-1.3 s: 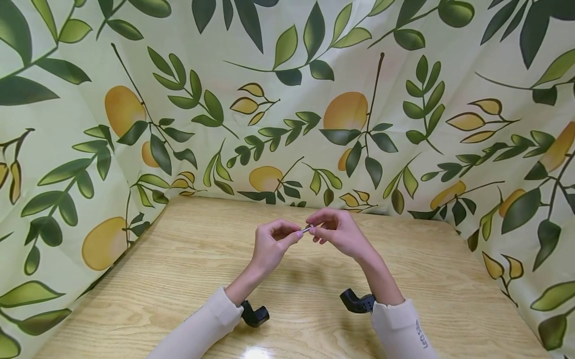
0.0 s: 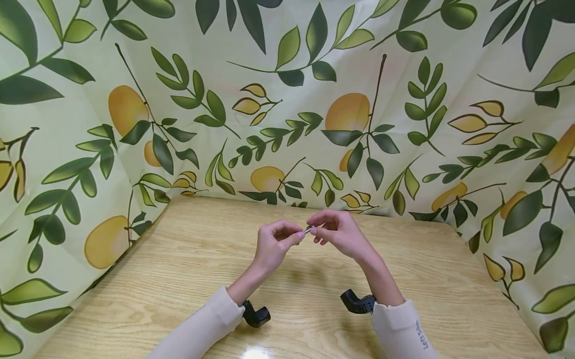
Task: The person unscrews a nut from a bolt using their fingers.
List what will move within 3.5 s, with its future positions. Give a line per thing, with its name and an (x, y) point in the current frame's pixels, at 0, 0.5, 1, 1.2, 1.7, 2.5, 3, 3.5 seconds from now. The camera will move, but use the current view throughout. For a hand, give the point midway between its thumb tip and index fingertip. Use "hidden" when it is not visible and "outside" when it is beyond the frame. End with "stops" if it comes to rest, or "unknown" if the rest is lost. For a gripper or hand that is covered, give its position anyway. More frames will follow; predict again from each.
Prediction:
small silver bolt: (305, 231) (307, 236) (305, 230) (305, 229) (302, 222) (301, 227) (297, 236) (295, 235)
small silver nut: (311, 228) (310, 230) (311, 227) (312, 226) (313, 221) (319, 220) stops
right hand: (312, 229) (312, 230) (313, 229) (312, 229) (313, 224) (322, 220) stops

